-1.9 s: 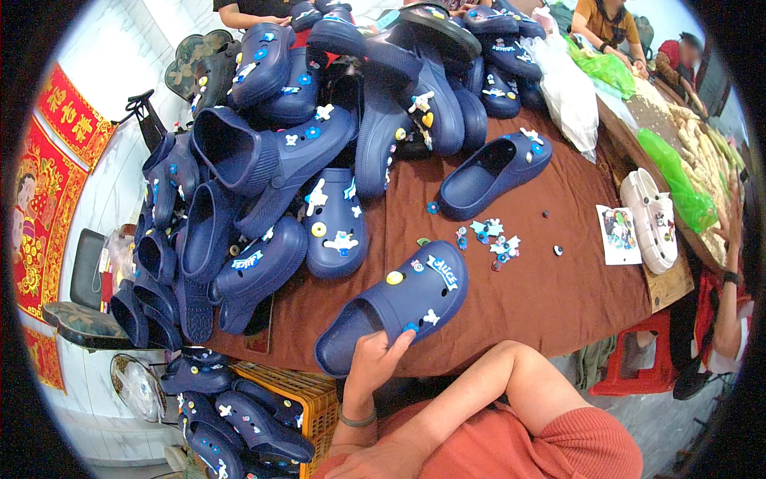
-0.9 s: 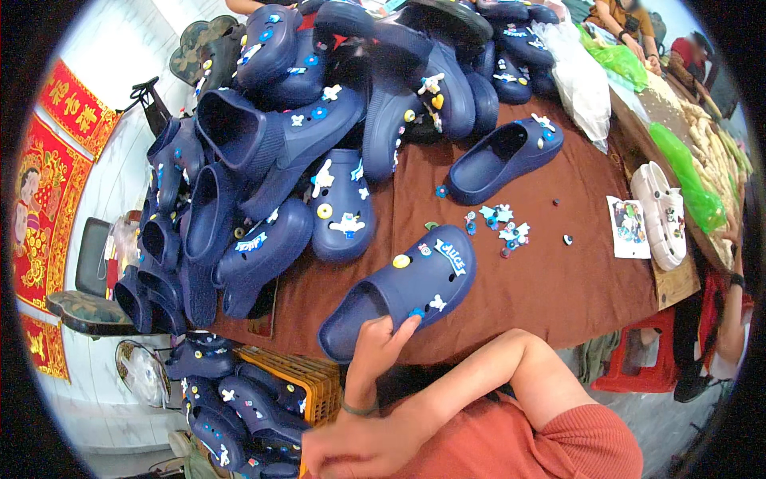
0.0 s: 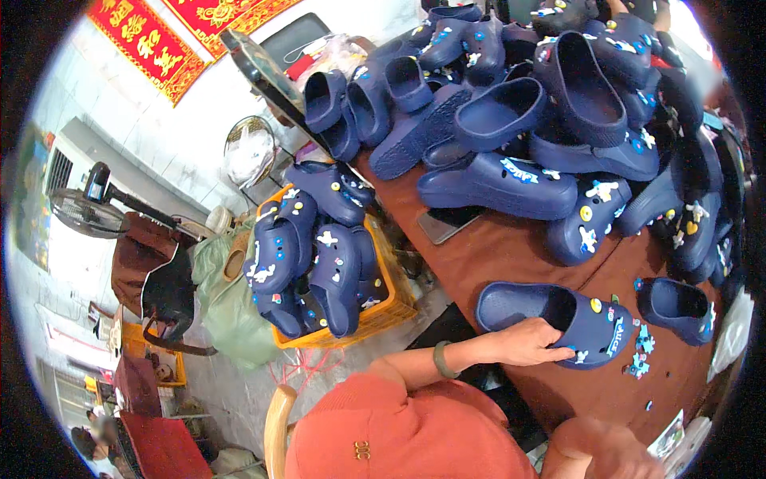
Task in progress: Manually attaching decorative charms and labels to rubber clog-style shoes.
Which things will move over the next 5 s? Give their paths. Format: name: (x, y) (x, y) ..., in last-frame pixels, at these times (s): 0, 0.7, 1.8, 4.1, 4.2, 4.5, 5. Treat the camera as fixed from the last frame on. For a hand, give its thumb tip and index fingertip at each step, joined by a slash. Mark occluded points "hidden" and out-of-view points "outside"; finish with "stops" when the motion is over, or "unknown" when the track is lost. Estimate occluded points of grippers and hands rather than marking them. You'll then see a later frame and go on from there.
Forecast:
navy clog with lettered label: (557, 323) (560, 325) (560, 326) (452, 144) (441, 122) (425, 48) (464, 53)
left hand: (569, 354)/(541, 350) (570, 358)/(539, 352) (568, 360)/(540, 356) (394, 140)/(409, 151) (385, 110)/(401, 120) (414, 45)/(405, 55) (449, 70)/(446, 73)

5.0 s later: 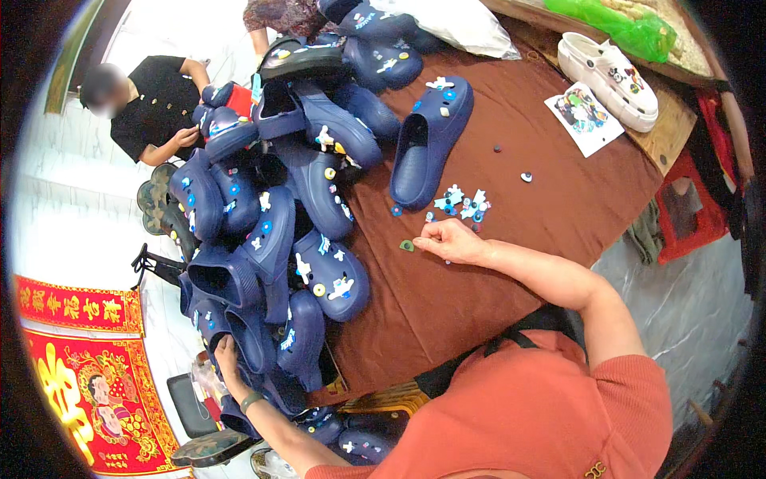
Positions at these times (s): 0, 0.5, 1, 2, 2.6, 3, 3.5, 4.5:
navy clog with lettered label: (215, 326) (217, 348) (218, 337) stops
navy clog with white character charm: (431, 140) (431, 140) (443, 125) (396, 347) (419, 305) (417, 301) (411, 306) (412, 308)
large white character charm: (440, 84) (440, 84) (421, 151) (379, 292) (416, 237) (414, 243) (424, 240) hidden
blue flower charm: hidden hidden hidden (369, 339) (392, 279) (389, 279) (392, 278) (402, 274)
blue flower charm: (449, 96) hidden hidden (421, 294) (451, 244) (445, 254) (456, 252) (470, 259)
small white character charm: hidden hidden hidden (381, 356) (393, 297) (385, 298) (387, 298) (395, 293)
small white oval charm: (444, 111) hidden hidden (435, 323) (454, 274) (442, 286) (453, 284) (461, 288)
green charm: (407, 245) (407, 245) (407, 245) (404, 246) hidden hidden hidden (469, 201)
left hand: (228, 340)/(232, 340) (241, 344)/(243, 341) (261, 389)/(259, 385) (396, 390)/(365, 357) (399, 338)/(385, 308) (389, 339)/(400, 337) (426, 306)/(426, 297) (433, 308)/(433, 307)
right hand: (413, 242)/(424, 249) (428, 162)/(458, 179) (456, 116)/(475, 135) (419, 285)/(405, 265) (468, 190)/(458, 180) (458, 206)/(451, 198) (449, 218)/(441, 212) (409, 266)/(426, 251)

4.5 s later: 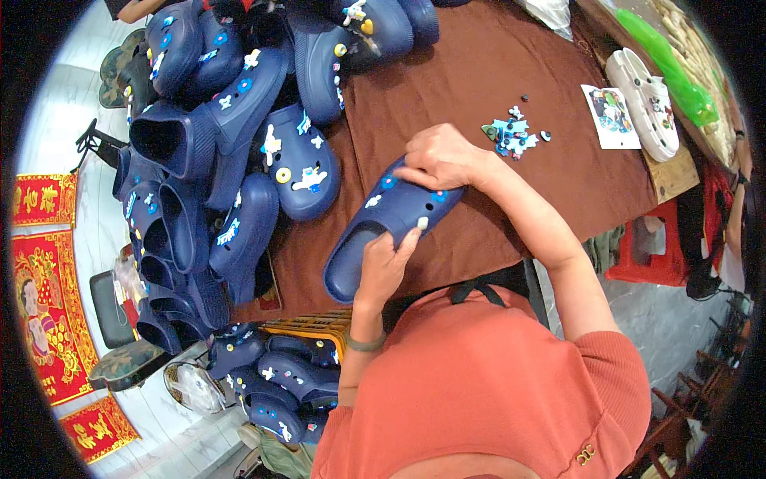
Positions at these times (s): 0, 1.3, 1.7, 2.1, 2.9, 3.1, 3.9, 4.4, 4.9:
blue flower charm: (388, 182) (457, 144) stops
blue flower charm: (439, 198) hidden hidden hidden (460, 197) (459, 204) (455, 200) (452, 197) (434, 177)
small white character charm: (373, 201) (375, 202) (379, 200) (386, 205) (393, 199) (391, 204) hidden hidden hidden
small white oval charm: (423, 223) (426, 224) (431, 224) (439, 228) (440, 226) (439, 230) (434, 229) (434, 226) (421, 209)
left hand: (415, 230)/(410, 230) (420, 231)/(414, 235) (371, 216)/(388, 224) (389, 223)/(393, 217) (390, 217)/(399, 213) (390, 217)/(395, 213) (387, 214)/(383, 227) (385, 214)/(387, 218) (365, 206)/(376, 202)
right hand: (401, 175)/(423, 166) (368, 190)/(382, 175) (370, 183)/(385, 176) (372, 182)/(388, 176) (383, 176)/(393, 172) (377, 205)/(370, 205) (361, 201)/(378, 187) (368, 208)/(377, 192) (453, 146)/(454, 128)

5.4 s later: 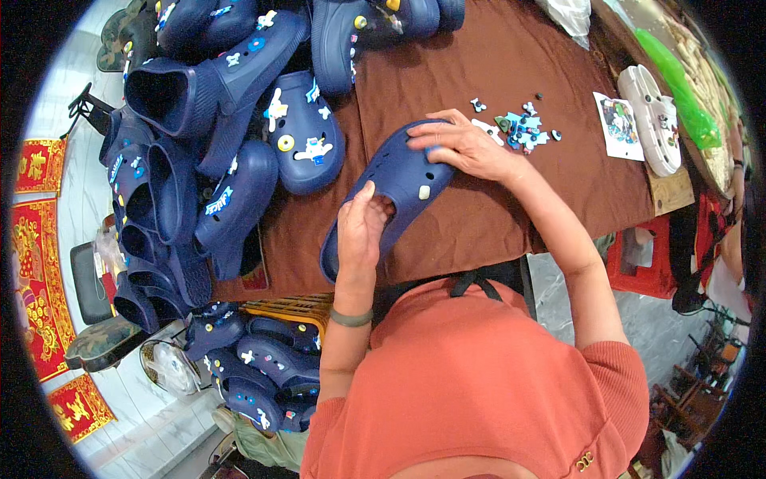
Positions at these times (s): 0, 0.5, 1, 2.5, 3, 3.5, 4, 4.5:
large white character charm: (488, 131) (488, 131) (488, 131) (485, 131) (458, 119) (426, 132) (423, 129) (432, 131)
blue flower charm: (436, 154) (451, 147) (456, 121) stops
left hand: (366, 182)/(379, 181) (363, 181)/(381, 184) (413, 198)/(416, 197) (415, 199)/(414, 186) (419, 199)/(416, 186) (423, 200)/(419, 188) (419, 200)/(415, 198) (419, 200)/(416, 192)
right hand: (427, 160)/(414, 141) (439, 161)/(438, 146) (417, 208)/(433, 187) (493, 137)/(494, 115) (471, 131)/(469, 118) (448, 143)/(436, 129) (451, 154)/(439, 137) (490, 118)/(488, 113)

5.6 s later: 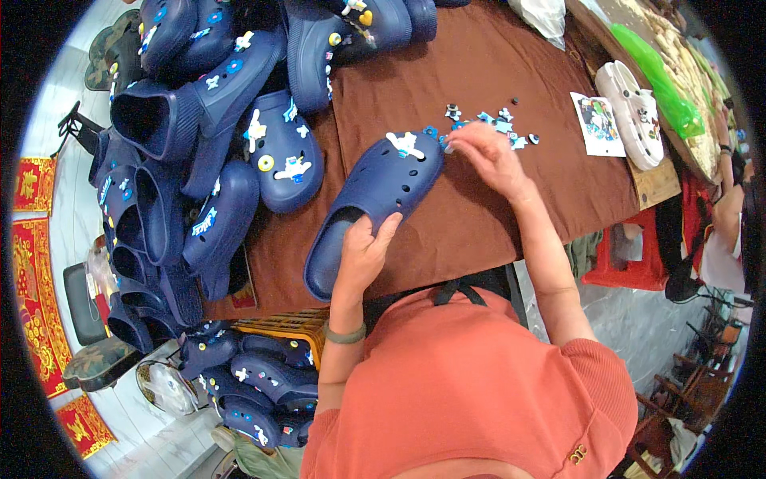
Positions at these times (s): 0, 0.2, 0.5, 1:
small round charm: (449, 146) (415, 173) (416, 172) hidden
left hand: (397, 216)/(394, 208) (397, 216)/(395, 214) (398, 216)/(392, 224) (400, 215)/(396, 213)
right hand: (456, 146)/(453, 140) (419, 171)/(418, 168) (420, 171)/(417, 165) (418, 197)/(422, 183)

